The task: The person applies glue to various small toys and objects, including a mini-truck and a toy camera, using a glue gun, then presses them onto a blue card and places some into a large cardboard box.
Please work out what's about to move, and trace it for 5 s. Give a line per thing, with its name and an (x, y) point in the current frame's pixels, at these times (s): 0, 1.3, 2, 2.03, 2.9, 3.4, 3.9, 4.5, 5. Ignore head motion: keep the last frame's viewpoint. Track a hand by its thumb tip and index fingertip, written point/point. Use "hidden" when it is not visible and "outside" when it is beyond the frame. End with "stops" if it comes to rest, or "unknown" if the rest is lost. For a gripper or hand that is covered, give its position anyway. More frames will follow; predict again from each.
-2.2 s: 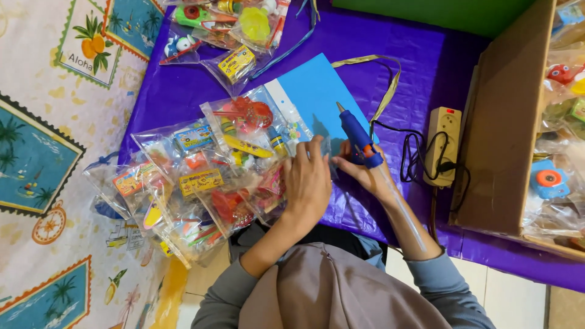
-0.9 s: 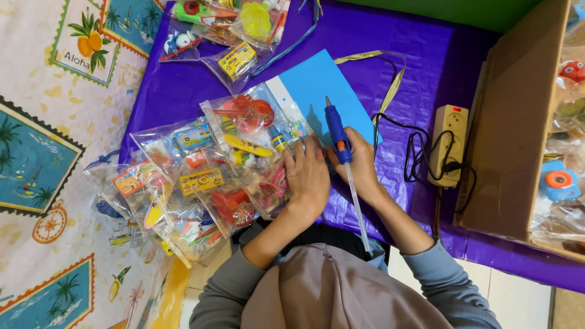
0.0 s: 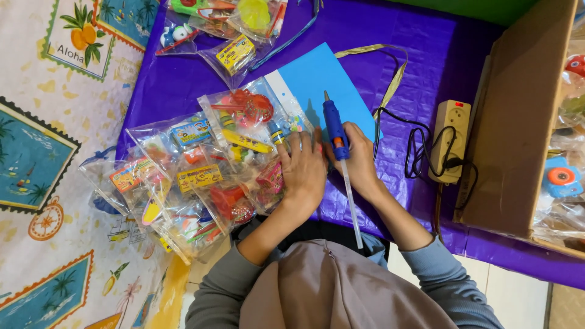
blue hot glue gun: (335, 131) (333, 132) (351, 131) (351, 131) (338, 137) (349, 137) (355, 145) (363, 142) (362, 141)
left hand: (321, 156)/(315, 134) (319, 150)/(311, 134) (321, 154)/(312, 132) (321, 154)/(311, 132) (321, 157)/(314, 131) (325, 155)/(315, 134) (331, 157)/(317, 135) (330, 185)/(319, 160) (326, 159)/(322, 143)
right hand: (327, 144)/(338, 139) (325, 147)/(336, 141) (332, 146)/(336, 143) (332, 146)/(336, 143) (333, 148)/(340, 145) (336, 150)/(343, 147) (339, 160)/(347, 154) stops

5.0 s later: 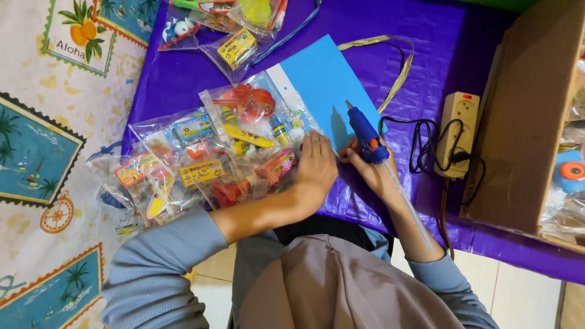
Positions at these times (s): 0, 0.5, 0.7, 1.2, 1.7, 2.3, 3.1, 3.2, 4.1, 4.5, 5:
blue hot glue gun: (367, 136) (369, 137) (372, 140) (396, 150) (377, 165) (355, 159) (355, 159) (355, 159) (357, 163) (358, 163) (363, 151)
left hand: (330, 154)/(326, 139) (333, 154)/(327, 141) (334, 158)/(326, 143) (339, 153)/(322, 149) (334, 127)/(317, 138) (335, 126)/(315, 131) (337, 127)/(317, 128) (336, 126)/(317, 127) (338, 127)/(317, 132) (337, 127)/(317, 137) (339, 132)/(318, 139)
right hand: (344, 151)/(350, 148) (350, 149)/(350, 146) (353, 151)/(355, 146) (377, 156)/(375, 157) (364, 175)/(371, 171) (349, 171)/(358, 171) (347, 168)/(360, 171) (348, 169)/(361, 173) (352, 173)/(364, 177) (352, 174)/(367, 179) (355, 172)/(370, 161)

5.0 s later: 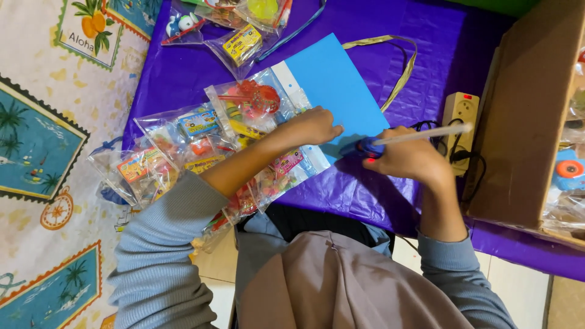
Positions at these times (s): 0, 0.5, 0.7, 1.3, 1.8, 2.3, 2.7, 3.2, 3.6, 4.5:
blue hot glue gun: (368, 148) (413, 137) (410, 137) (407, 140) (403, 139) (399, 144) (390, 150) (373, 146) (369, 146) (380, 136)
left hand: (344, 130)/(322, 137) (339, 157)/(324, 144) (333, 160)/(325, 142) (337, 163)/(326, 141) (331, 159)/(327, 140) (328, 155)/(329, 138) (329, 155)/(329, 141) (330, 161)/(329, 143) (334, 164)/(330, 148) (336, 163)/(333, 148)
right hand: (361, 169)/(375, 158) (397, 154)/(410, 163) (397, 154)/(406, 164) (394, 156)/(400, 165) (391, 154)/(399, 165) (389, 159)/(394, 165) (379, 155)/(378, 162) (356, 154)/(357, 139) (352, 153)/(350, 143) (361, 138)/(348, 136)

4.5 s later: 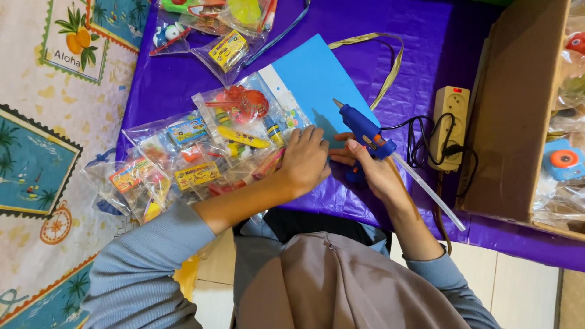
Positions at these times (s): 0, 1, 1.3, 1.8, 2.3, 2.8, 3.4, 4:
blue hot glue gun: (367, 133) (360, 170) (358, 167) (357, 168) (357, 169) (360, 172) stops
left hand: (328, 163)/(323, 148) (330, 145)/(319, 141) (331, 143)/(314, 151) (330, 144)/(314, 152) (329, 146)/(315, 151) stops
right hand: (347, 136)/(335, 135) (352, 184)/(362, 182) (352, 179)/(361, 178) (348, 178)/(361, 181) (349, 177)/(362, 181) (353, 181)/(366, 186) (354, 182)/(367, 186) (358, 189)/(368, 188)

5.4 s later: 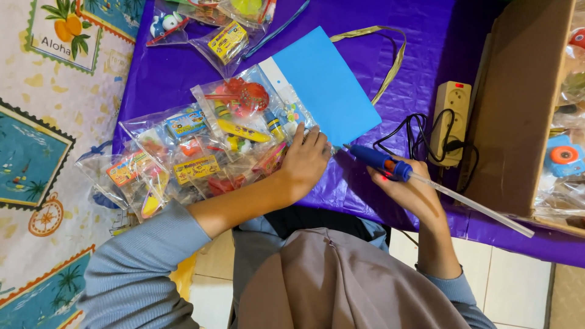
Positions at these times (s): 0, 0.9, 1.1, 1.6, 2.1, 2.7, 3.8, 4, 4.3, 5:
blue hot glue gun: (381, 163) (384, 163) (384, 168) (370, 175) (365, 174) (365, 174) (359, 177) (371, 169) (369, 151) (374, 133)
left hand: (322, 152)/(328, 143) (335, 149)/(333, 152) (333, 149)/(331, 153) (330, 153)/(326, 153) (332, 153)/(326, 154) (332, 154)/(326, 154) (333, 154)/(329, 154) (331, 155)/(329, 157) (331, 161)/(334, 150) (330, 155)/(330, 138)
right hand: (369, 176)/(379, 177) (374, 171)/(383, 175) (375, 177)/(384, 180) (365, 186)/(372, 183) (361, 187)/(368, 181) (361, 186)/(371, 183) (366, 192)/(368, 176) (376, 181)/(378, 163) (387, 170)/(382, 148) (386, 159)/(379, 133)

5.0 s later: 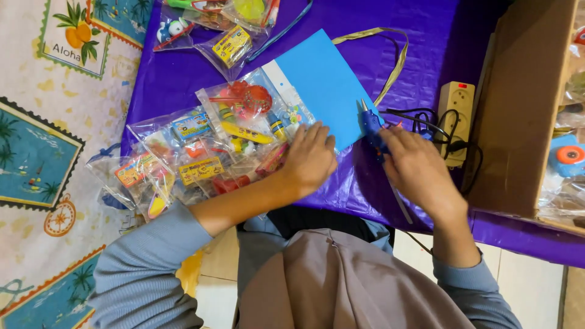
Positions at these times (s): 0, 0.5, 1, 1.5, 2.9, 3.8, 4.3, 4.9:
left hand: (332, 155)/(332, 139) (322, 140)/(314, 129) (322, 143)/(313, 130) (315, 140)/(314, 131) (311, 139)/(312, 128) (312, 119)/(318, 113) (338, 213)/(327, 185) (343, 208)/(321, 181)
right hand: (388, 159)/(380, 133) (350, 171)/(334, 149) (350, 169)/(336, 149) (357, 174)/(346, 154) (350, 162)/(333, 145) (344, 156)/(350, 156) (334, 166)/(327, 145) (338, 165)/(325, 138)

